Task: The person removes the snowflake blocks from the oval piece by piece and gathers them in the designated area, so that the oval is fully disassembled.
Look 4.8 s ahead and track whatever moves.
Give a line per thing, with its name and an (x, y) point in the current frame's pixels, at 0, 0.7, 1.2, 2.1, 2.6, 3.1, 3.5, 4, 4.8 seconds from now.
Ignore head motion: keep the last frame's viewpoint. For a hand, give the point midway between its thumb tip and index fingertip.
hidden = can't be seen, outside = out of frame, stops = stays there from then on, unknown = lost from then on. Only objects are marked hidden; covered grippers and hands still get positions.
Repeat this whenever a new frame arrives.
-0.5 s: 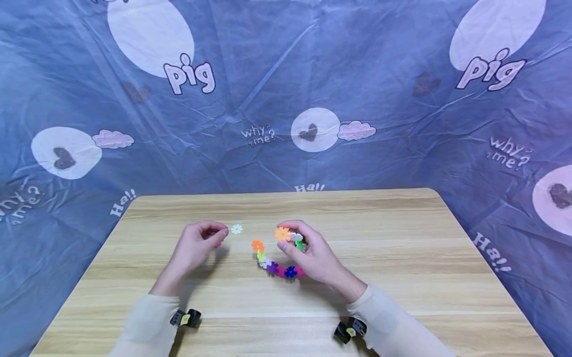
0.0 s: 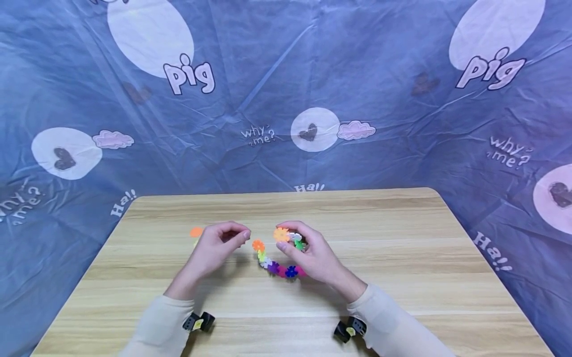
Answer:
orange snowflake block: (282, 235) (278, 237) (273, 235) (268, 240) (267, 240) (267, 238) (267, 234) (264, 234) (245, 234)
white snowflake block: (296, 237) (291, 237) (284, 235) (275, 236) (273, 236) (274, 235) (276, 235) (276, 235) (280, 232)
green snowflake block: (300, 245) (297, 245) (290, 240) (285, 241) (283, 240) (284, 238) stops
left hand: (253, 237) (275, 239) (271, 238) (274, 239) (272, 240) (272, 239) (272, 241) (271, 240) (249, 236)

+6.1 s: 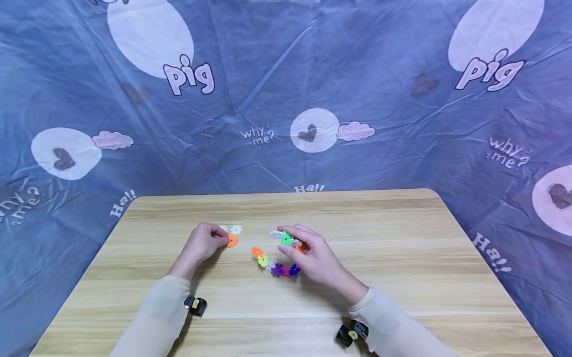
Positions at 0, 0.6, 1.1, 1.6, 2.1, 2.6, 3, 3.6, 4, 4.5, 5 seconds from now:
white snowflake block: (277, 234) (276, 235) (274, 235) (275, 237) (275, 237) (273, 238) (274, 236) (269, 237) (267, 237) (264, 232) (255, 225)
left hand: (231, 243) (233, 237) (245, 227) (265, 232) (275, 238) (274, 239) (274, 239) (278, 242) (276, 241) (272, 235) (258, 227)

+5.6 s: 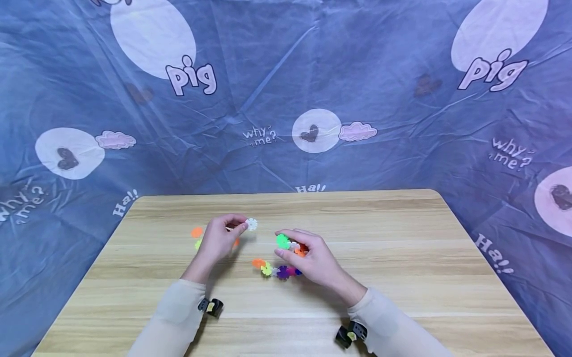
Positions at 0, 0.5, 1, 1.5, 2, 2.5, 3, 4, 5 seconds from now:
white snowflake block: (295, 246) (294, 247) (293, 247) (292, 248) (293, 247) (293, 246) (294, 246) (292, 247) (284, 241)
left hand: (251, 225) (251, 227) (252, 228) (252, 228) (251, 226) (258, 227) (267, 234) (278, 245) (271, 242)

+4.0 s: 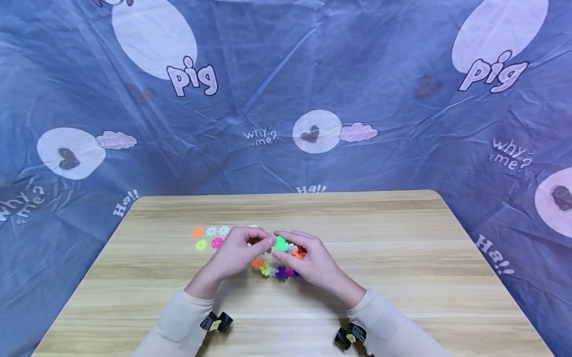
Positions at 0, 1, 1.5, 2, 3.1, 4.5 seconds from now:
green snowflake block: (281, 244) (274, 239) (276, 239) (275, 241) (255, 237) (250, 240)
left hand: (279, 246) (272, 243) (277, 241) (280, 246) (257, 238) (250, 240)
right hand: (279, 245) (287, 247) (288, 245) (288, 249) stops

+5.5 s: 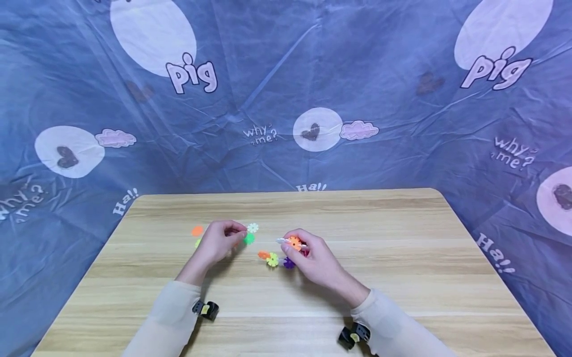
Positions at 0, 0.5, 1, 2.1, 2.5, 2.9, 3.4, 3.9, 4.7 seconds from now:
white snowflake block: (282, 241) (281, 241) (279, 243) (276, 242) (275, 239) (275, 239) (274, 240) (272, 241) (254, 241)
left hand: (249, 235) (266, 238) (277, 243) (278, 244) (277, 242) (278, 243) (277, 245) (280, 247) (259, 245)

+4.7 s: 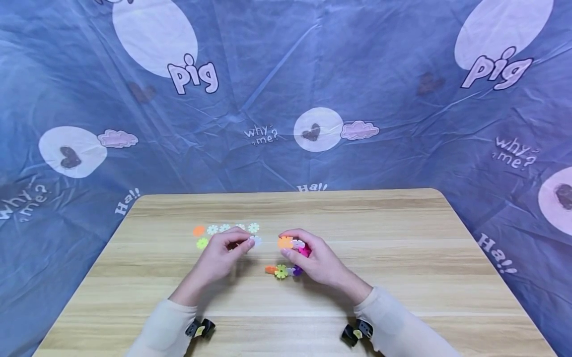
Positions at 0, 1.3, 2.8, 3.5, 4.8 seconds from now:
white snowflake block: (255, 241) (215, 254) hidden (206, 257) (206, 257)
orange snowflake block: (285, 243) (283, 244) (282, 244) (280, 244) (271, 244)
left hand: (260, 244) (213, 257) (226, 247) (264, 247) (267, 250)

